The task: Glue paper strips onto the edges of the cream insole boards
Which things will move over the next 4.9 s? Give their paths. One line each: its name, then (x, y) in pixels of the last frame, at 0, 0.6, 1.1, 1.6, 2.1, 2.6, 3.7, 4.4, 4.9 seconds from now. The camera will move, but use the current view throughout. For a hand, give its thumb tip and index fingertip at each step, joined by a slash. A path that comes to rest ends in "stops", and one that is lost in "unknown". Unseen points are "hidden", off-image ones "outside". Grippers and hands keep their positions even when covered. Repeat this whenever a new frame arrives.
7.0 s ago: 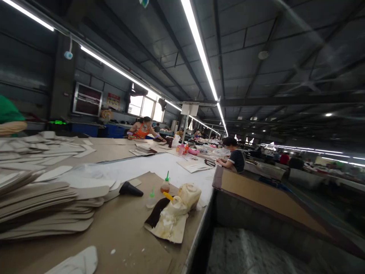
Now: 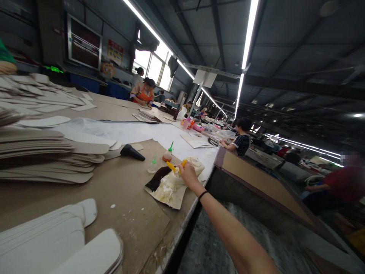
yellow-handled glue brush: (182, 166) (184, 164) (195, 170) (181, 186) outside outside (91, 268) outside (117, 243)
right hand: (178, 163)/(180, 162) (181, 162)/(182, 163) (192, 163)/(192, 167) (178, 176)/(177, 182) outside outside outside/(91, 260) outside (104, 248)/(118, 236)

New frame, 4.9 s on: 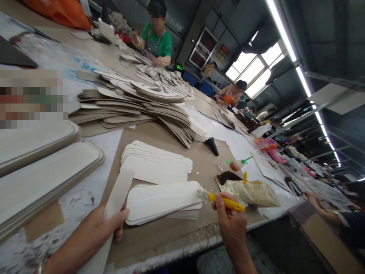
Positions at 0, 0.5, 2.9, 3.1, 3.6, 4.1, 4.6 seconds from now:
yellow-handled glue brush: (221, 200) (169, 218) (229, 221) (236, 199) (161, 188) (153, 187) (200, 185)
bunch of paper strips: (111, 217) (111, 216) (182, 239) (103, 251) (106, 206) (114, 197) (118, 194)
single paper strip: hidden hidden hidden (211, 217) (168, 208) (165, 203) (163, 195)
left hand: (132, 209)/(126, 222) (133, 211)/(121, 230) unknown
right hand: (218, 197)/(217, 196) (176, 215)/(170, 215) (226, 196)/(222, 200) (219, 191)/(219, 194) (157, 198)/(163, 201) (151, 195)/(154, 198) (194, 189)/(196, 195)

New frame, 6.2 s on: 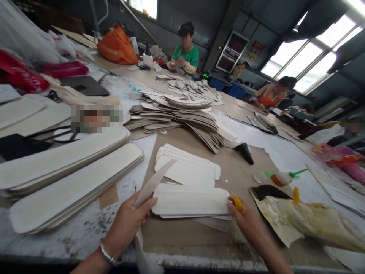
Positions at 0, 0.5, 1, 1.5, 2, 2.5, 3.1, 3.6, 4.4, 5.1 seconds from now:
yellow-handled glue brush: (238, 205) (242, 210) (241, 217) (248, 203) (238, 170) (243, 159) (201, 200) (221, 207) (237, 210) (185, 210)
bunch of paper strips: (144, 196) (137, 194) (139, 197) (145, 172) (157, 147) (161, 164) (153, 200) (155, 200) (152, 199) (147, 204)
cream insole board: (191, 201) (185, 205) (185, 207) (195, 186) (200, 151) stops
cream insole board: hidden hidden (193, 204) (193, 204) (193, 204) (193, 204) (193, 204) (191, 205) (191, 203) (185, 202)
single paper strip: (191, 201) (185, 205) (185, 207) (195, 186) (200, 151) stops
left hand: (160, 196)/(155, 198) (152, 199)/(148, 202) (155, 199)/(150, 208) (161, 171)/(155, 187) (169, 143)/(168, 150) (160, 160)/(163, 161) (164, 190)/(162, 204) (166, 200)/(160, 211) (165, 199)/(160, 207) (157, 187)/(162, 199)
right hand: (231, 203)/(228, 200) (228, 201)/(229, 211) (226, 208)/(232, 222) (232, 185)/(237, 197) (226, 153)/(232, 157) (232, 153)/(234, 159) (209, 186)/(199, 195) (215, 200)/(217, 204) (232, 204)/(231, 206) (183, 204)/(182, 208)

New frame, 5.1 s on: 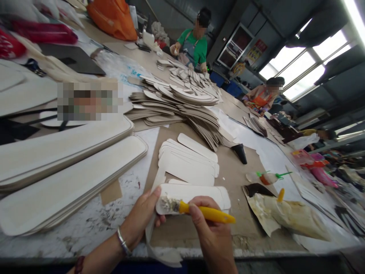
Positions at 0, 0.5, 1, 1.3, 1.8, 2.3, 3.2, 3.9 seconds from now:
yellow-handled glue brush: (198, 211) (206, 212) (232, 212) (216, 217) (253, 219) (211, 208) (195, 198) (179, 194)
bunch of paper strips: (154, 202) (155, 192) (158, 190) (161, 189) (155, 189) (172, 221) (150, 205) (157, 198)
cream insole board: (188, 199) (189, 203) (188, 203) (193, 202) stops
left hand: (165, 186)/(168, 196) (166, 191)/(166, 205) (168, 193)/(163, 211) (171, 192)/(166, 207) (165, 191)/(161, 206) (186, 217)/(179, 229) (169, 194)/(161, 210) (174, 195)/(163, 206)
right hand: (196, 205)/(194, 208) (206, 208)/(204, 210) (230, 207)/(226, 209) (212, 209)/(208, 213) (248, 212)/(243, 212) (202, 193)/(195, 202) (188, 212)/(200, 214) (177, 207)/(181, 202)

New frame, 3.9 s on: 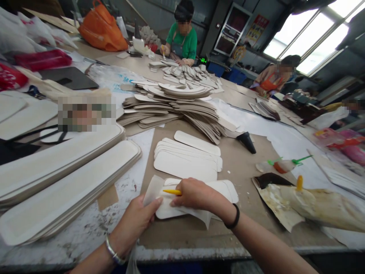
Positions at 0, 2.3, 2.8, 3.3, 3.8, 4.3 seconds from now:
yellow-handled glue brush: (175, 193) (225, 186) (311, 181) hidden (271, 203) (235, 196)
bunch of paper strips: (149, 199) (152, 198) (150, 190) (214, 207) (124, 200) (151, 203)
cream insole board: (193, 199) (192, 197) (202, 205) (202, 205) (202, 205) (198, 200)
single paper strip: (193, 210) (192, 197) (202, 205) (202, 205) (202, 205) (198, 200)
left hand: (166, 195)/(158, 207) (166, 192)/(160, 210) (176, 182)/(175, 184) (252, 182)/(244, 189) (149, 198)/(143, 197) (168, 201)/(160, 208)
right hand: (172, 206)/(178, 201) (222, 189)/(222, 190) (281, 173)/(269, 179) unknown

